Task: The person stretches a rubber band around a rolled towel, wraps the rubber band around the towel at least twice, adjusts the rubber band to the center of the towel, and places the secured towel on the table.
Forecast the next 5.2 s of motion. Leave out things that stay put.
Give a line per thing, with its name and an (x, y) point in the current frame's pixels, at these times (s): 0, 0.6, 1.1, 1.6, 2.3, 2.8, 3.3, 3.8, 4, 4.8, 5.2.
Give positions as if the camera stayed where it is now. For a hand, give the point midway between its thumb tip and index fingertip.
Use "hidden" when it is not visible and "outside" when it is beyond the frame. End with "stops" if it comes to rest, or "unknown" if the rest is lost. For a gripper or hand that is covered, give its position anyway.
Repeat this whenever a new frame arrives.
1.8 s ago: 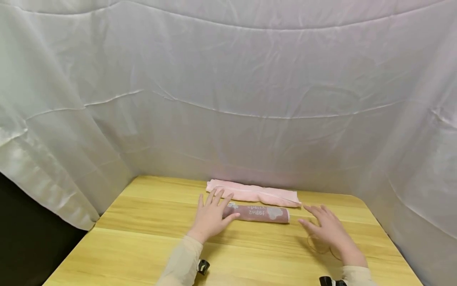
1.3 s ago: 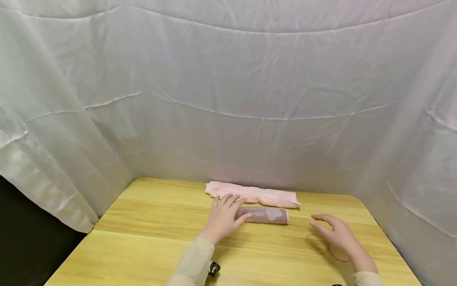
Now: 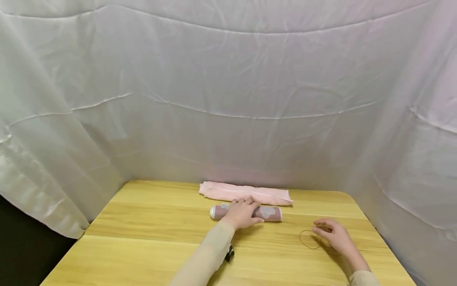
rolled mauve patterned towel: (246, 213) (246, 213) (245, 217) (241, 222) (238, 224) (236, 217) (234, 215) (238, 217) (243, 218) (245, 219) (248, 221)
thin brown rubber band: (310, 239) (310, 239) (311, 240) (310, 241) (309, 241) (308, 233) (308, 225) (308, 223) (306, 224) (297, 221) (291, 218)
left hand: (264, 211) (266, 213) (262, 220) (259, 225) (256, 223) (254, 212) (250, 209) (255, 211) (259, 214) (263, 216) (266, 218)
right hand: (314, 225) (314, 232) (316, 237) (316, 237) (314, 231) (310, 220) (313, 213) (311, 216) (308, 217) (300, 214) (292, 213)

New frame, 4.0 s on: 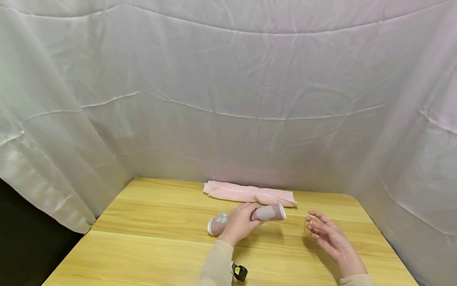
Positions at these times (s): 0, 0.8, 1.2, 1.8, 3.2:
rolled mauve patterned towel: (247, 218) (250, 219) (252, 221) (258, 225) (259, 224)
thin brown rubber band: (311, 226) (302, 222) (296, 219) (292, 219) (281, 222)
left hand: (264, 214) (267, 216) (270, 219) (276, 223) (276, 217)
right hand: (313, 218) (305, 216) (297, 214) (290, 218) (281, 223)

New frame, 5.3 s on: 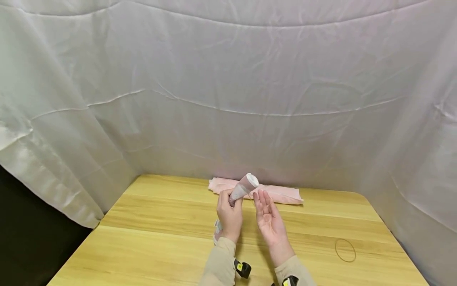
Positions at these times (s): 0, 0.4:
left hand: (240, 193) (252, 195)

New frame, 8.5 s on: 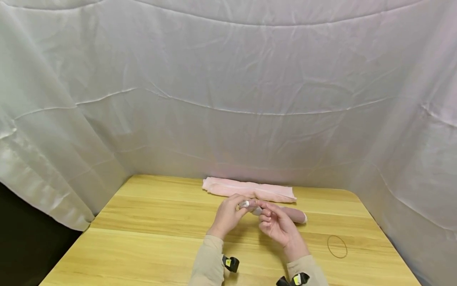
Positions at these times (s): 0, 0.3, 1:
right hand: (266, 204) (267, 203) (256, 214)

